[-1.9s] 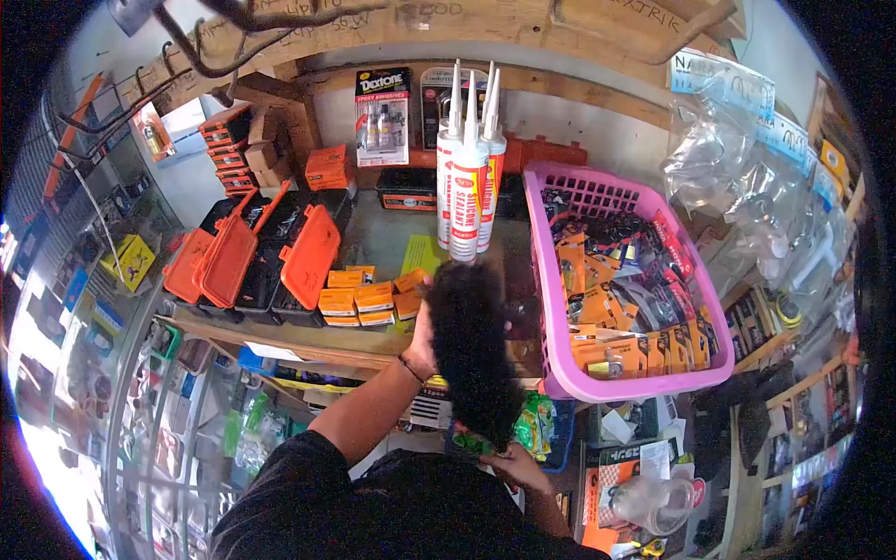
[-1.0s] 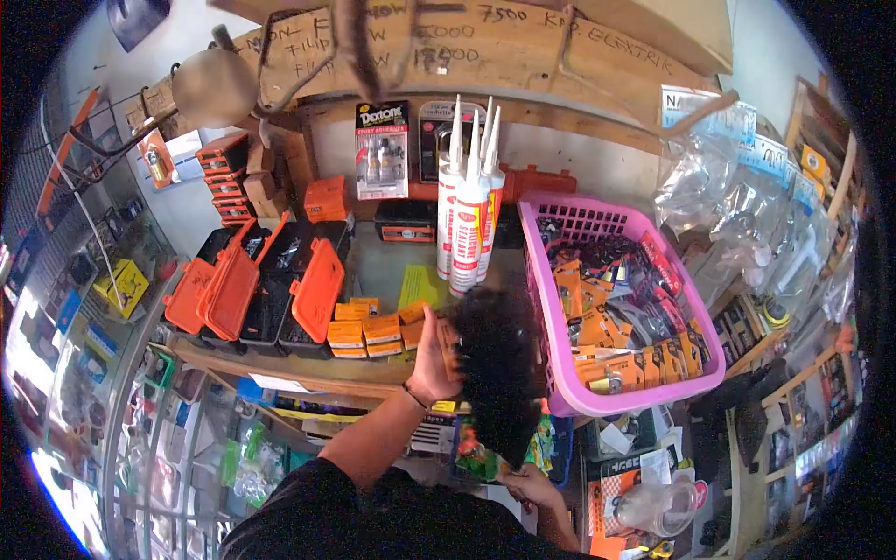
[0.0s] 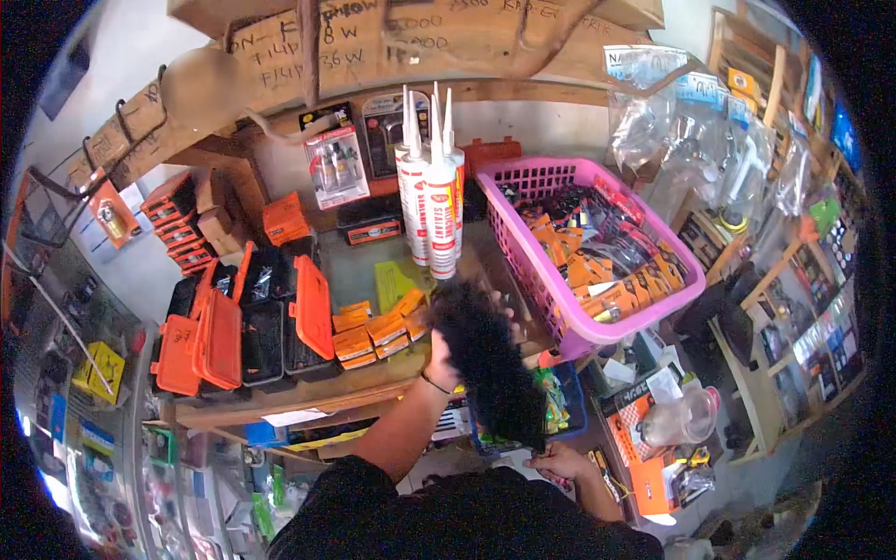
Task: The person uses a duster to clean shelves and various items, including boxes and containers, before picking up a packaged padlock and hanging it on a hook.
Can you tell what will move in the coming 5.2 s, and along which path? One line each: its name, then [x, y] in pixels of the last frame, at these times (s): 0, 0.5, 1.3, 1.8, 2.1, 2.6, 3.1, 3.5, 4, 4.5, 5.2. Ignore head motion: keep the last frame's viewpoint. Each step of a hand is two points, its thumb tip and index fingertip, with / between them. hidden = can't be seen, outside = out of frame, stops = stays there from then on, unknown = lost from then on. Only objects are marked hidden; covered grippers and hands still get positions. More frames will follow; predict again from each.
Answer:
black feather duster: [491, 367] [504, 359] [509, 343] [503, 361] [514, 349] [495, 362] [485, 368] [506, 350] [488, 360] [487, 368] [508, 356]
padlock in orange card packaging: [493, 301] [461, 323] [469, 326] [469, 327] [469, 328] [477, 316] [485, 304] [467, 329] [477, 315] [488, 300] [465, 330]
right hand: [524, 461]/[546, 468] [519, 461]/[541, 474] [533, 445]/[551, 455] [532, 452]/[553, 465] stops

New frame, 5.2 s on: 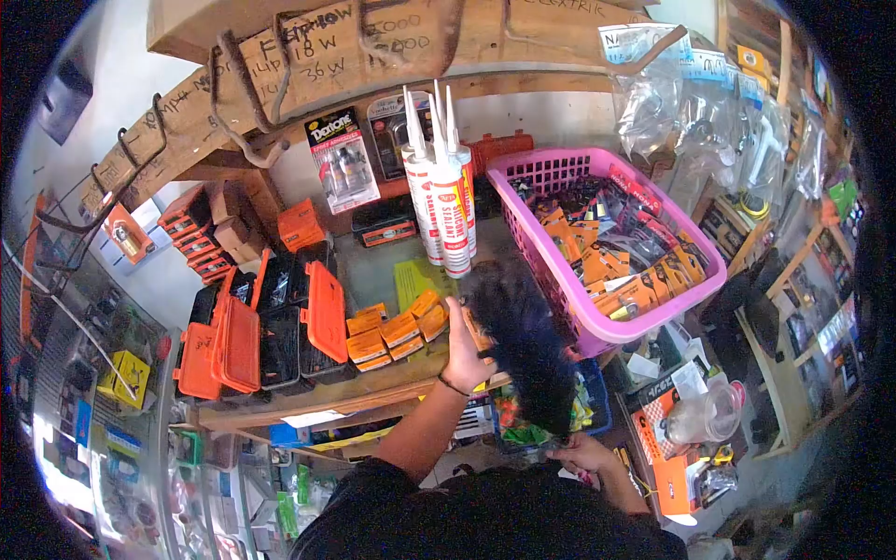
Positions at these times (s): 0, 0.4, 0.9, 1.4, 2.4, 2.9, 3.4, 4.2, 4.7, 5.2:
black feather duster: [526, 354] [501, 363] [518, 357] [530, 352] [497, 376] [503, 371] [501, 352] [493, 364] [492, 375] [496, 366]
padlock in orange card packaging: [476, 330] [496, 299] [489, 313] [483, 327] [503, 304] hidden hidden [495, 295] [492, 305] [490, 303]
left hand: [460, 295]/[504, 281] [454, 301]/[504, 287] [461, 294]/[507, 281] [467, 299]/[506, 288] [459, 300]/[510, 291] [462, 306]/[495, 294] [454, 303]/[502, 293] [475, 290]/[498, 285] [466, 297]/[494, 284] [487, 301]/[491, 289]
right hand: [549, 456]/[563, 463] [548, 457]/[559, 466] [548, 457]/[565, 465] [542, 460]/[562, 470] [538, 473]/[557, 482] [547, 464]/[566, 472] [543, 426]/[539, 427] [547, 418]/[546, 421] [551, 421]/[548, 428] [547, 421]/[542, 424]

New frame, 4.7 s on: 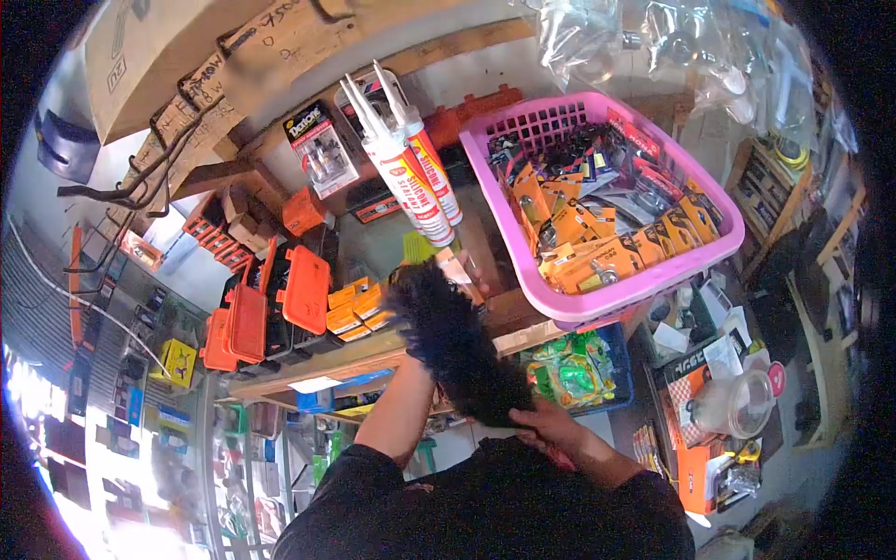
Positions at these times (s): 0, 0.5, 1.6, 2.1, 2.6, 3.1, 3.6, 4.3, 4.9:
black feather duster: [456, 347] [465, 338] [449, 352] [485, 326] [494, 317] [474, 330] [466, 334] [474, 329] [471, 336]
left hand: [425, 268]/[460, 252] [448, 271]/[465, 257] [447, 284]/[456, 273] [418, 267]/[455, 248] [407, 261]/[464, 240] [426, 267]/[471, 254] [425, 265]/[464, 251] [422, 265]/[470, 253] [435, 265]/[476, 256]
right hand: [518, 401]/[517, 408] [517, 400]/[516, 401] [510, 421]/[504, 412] [526, 395]/[526, 400] [538, 387]/[535, 389] [529, 388]/[526, 393] [522, 391]/[518, 394] [526, 395]/[524, 394] [520, 399]/[516, 404]

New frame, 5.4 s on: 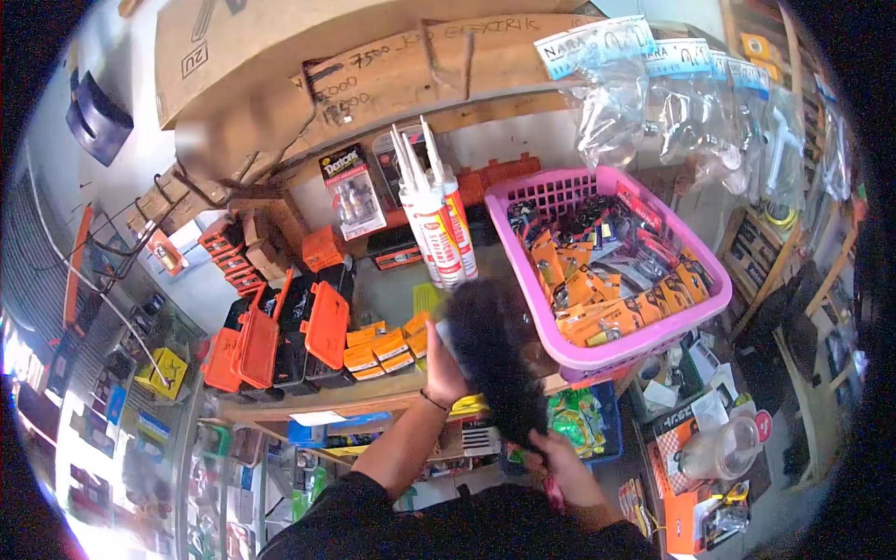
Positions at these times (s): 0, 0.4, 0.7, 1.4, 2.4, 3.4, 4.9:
black feather duster: [494, 365] [490, 371] [508, 369] [488, 392] [479, 378] [472, 381] [480, 390]
padlock in orange card packaging: [448, 337] [445, 342] [457, 348] [484, 332] [484, 321] hidden [481, 335]
left hand: [428, 317]/[478, 302] [430, 316]/[483, 308] [426, 317]/[478, 301] [445, 320]/[489, 314] [445, 320]/[491, 317] [443, 318]/[481, 298] [448, 321]/[489, 313]
right hand: [530, 430]/[524, 435] [510, 447]/[508, 454] [521, 441]/[520, 447] [510, 463]/[509, 468] [514, 442]/[514, 449] [537, 428]/[535, 412] [519, 455]/[525, 465]

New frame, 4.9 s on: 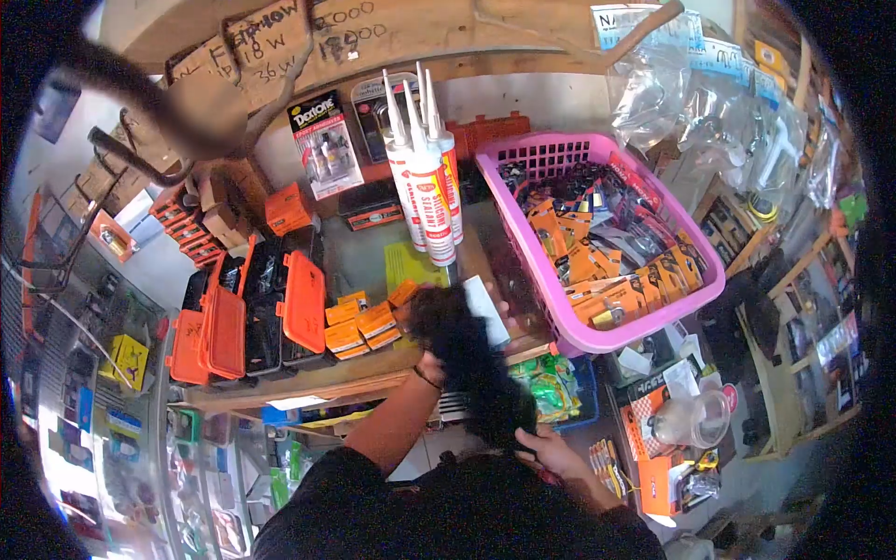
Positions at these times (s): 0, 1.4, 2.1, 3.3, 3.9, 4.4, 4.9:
black feather duster: [473, 364] [467, 359] [499, 338] [471, 363] [497, 345] [494, 347] [487, 351]
padlock in orange card packaging: [483, 311] [482, 310] [454, 321] [480, 309] [447, 318] [448, 319] [460, 314]
left hand: [445, 295]/[492, 288] [445, 293]/[492, 286] [438, 284]/[479, 269] [445, 295]/[489, 287] [439, 287]/[480, 273] stops
right hand: [518, 431]/[523, 441] [513, 420]/[518, 428] [537, 405]/[543, 418] [524, 418]/[535, 427] [534, 411]/[542, 420] stops

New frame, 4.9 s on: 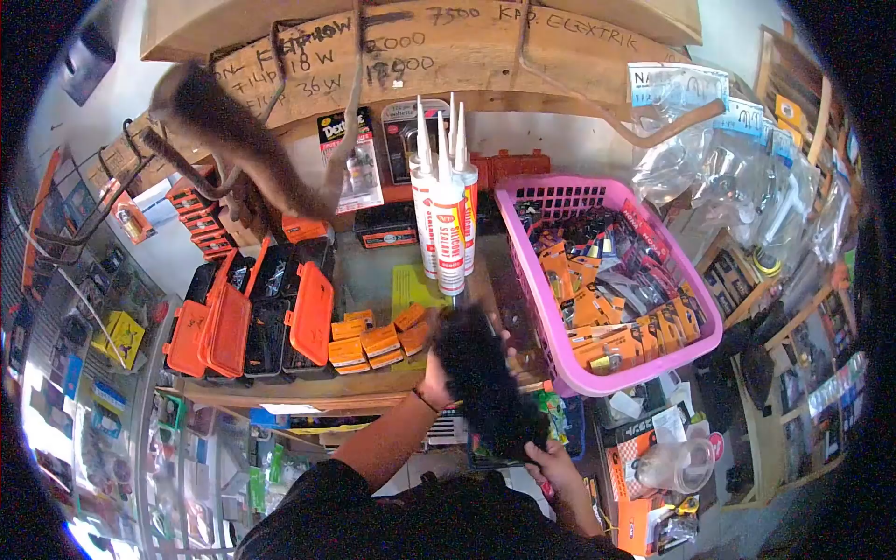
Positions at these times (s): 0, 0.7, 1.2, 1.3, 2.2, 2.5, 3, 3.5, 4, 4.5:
black feather duster: [484, 382] [472, 391] [481, 385] [493, 379] [496, 374] [480, 376] [499, 344] [505, 296] [481, 317] [304, 425]
padlock in orange card packaging: [464, 344] [484, 339] [488, 335] [452, 348] [454, 349] [451, 350] [447, 351] [420, 449] [386, 468] [259, 447]
left hand: [451, 317]/[491, 311] [454, 318]/[497, 316] [447, 314]/[490, 308] [449, 317]/[491, 313] [449, 315]/[490, 310] [446, 319]/[486, 312] [426, 331]/[459, 321] [405, 419]/[434, 429] [371, 458]/[390, 454] [243, 439]/[253, 430]
right hand: [524, 446]/[532, 453] [522, 449]/[532, 455] [519, 452]/[527, 460] [526, 447]/[533, 452] [520, 440]/[531, 450] [519, 435]/[520, 446] [529, 413]/[524, 420] [516, 364]/[526, 348] [483, 362]/[511, 333] [319, 436]/[301, 421]

